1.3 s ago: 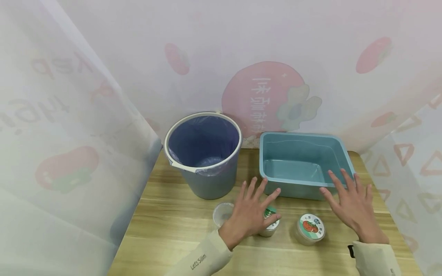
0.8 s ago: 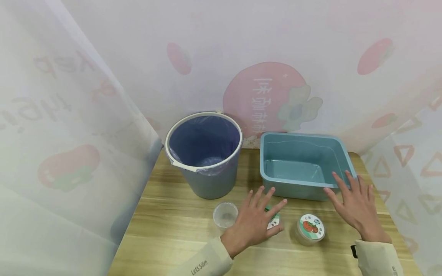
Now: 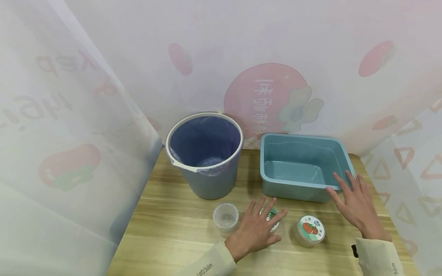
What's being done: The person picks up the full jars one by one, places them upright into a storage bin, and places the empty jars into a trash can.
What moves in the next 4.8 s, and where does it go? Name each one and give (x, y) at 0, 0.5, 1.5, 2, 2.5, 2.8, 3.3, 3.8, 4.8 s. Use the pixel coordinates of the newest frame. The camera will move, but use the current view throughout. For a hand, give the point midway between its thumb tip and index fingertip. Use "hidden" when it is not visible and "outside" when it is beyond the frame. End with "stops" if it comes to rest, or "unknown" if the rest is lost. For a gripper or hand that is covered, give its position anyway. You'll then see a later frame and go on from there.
jar with green and white lid: (272, 222) (272, 221) (272, 222) (277, 217) (282, 211) (286, 201) (295, 187) (302, 172) (301, 156)
left hand: (275, 222) (274, 225) (270, 224) (277, 220) (283, 213) (286, 204) (297, 191) (303, 174) (301, 157)

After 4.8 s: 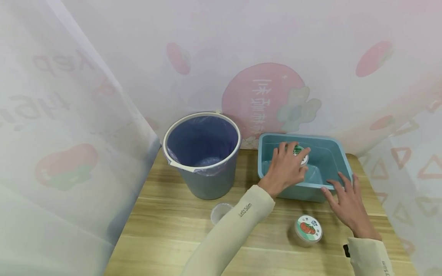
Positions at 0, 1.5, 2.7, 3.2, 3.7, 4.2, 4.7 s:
left hand: (299, 157) (291, 159) (286, 167) stops

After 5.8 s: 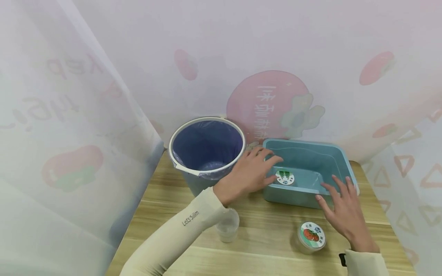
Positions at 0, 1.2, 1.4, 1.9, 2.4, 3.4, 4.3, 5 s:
clear jar with red fruit label on lid: (311, 238) (311, 238) (311, 238) (308, 236) (308, 236) (300, 223) (278, 194) (260, 167)
left hand: (270, 168) (204, 158) (195, 159) (188, 162) (187, 165) unknown
right hand: (309, 190) (290, 210) (288, 214) (288, 221) (288, 224) (278, 211) (257, 184) (243, 155)

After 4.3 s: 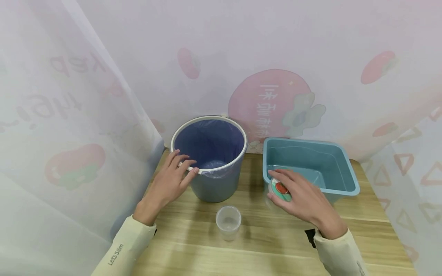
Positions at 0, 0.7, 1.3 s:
clear jar with red fruit label on lid: (280, 192) (262, 166) (243, 145)
right hand: (259, 182) (245, 154) (226, 132)

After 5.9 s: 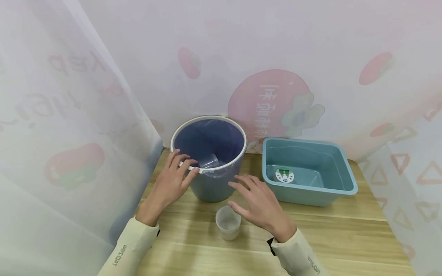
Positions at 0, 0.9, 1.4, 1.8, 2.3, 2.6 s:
plain clear plastic jar: (228, 222) (227, 222) (228, 222) (236, 215) (246, 203) (252, 192)
right hand: (221, 192) (210, 220) (211, 218) (219, 210) (229, 197) (235, 186)

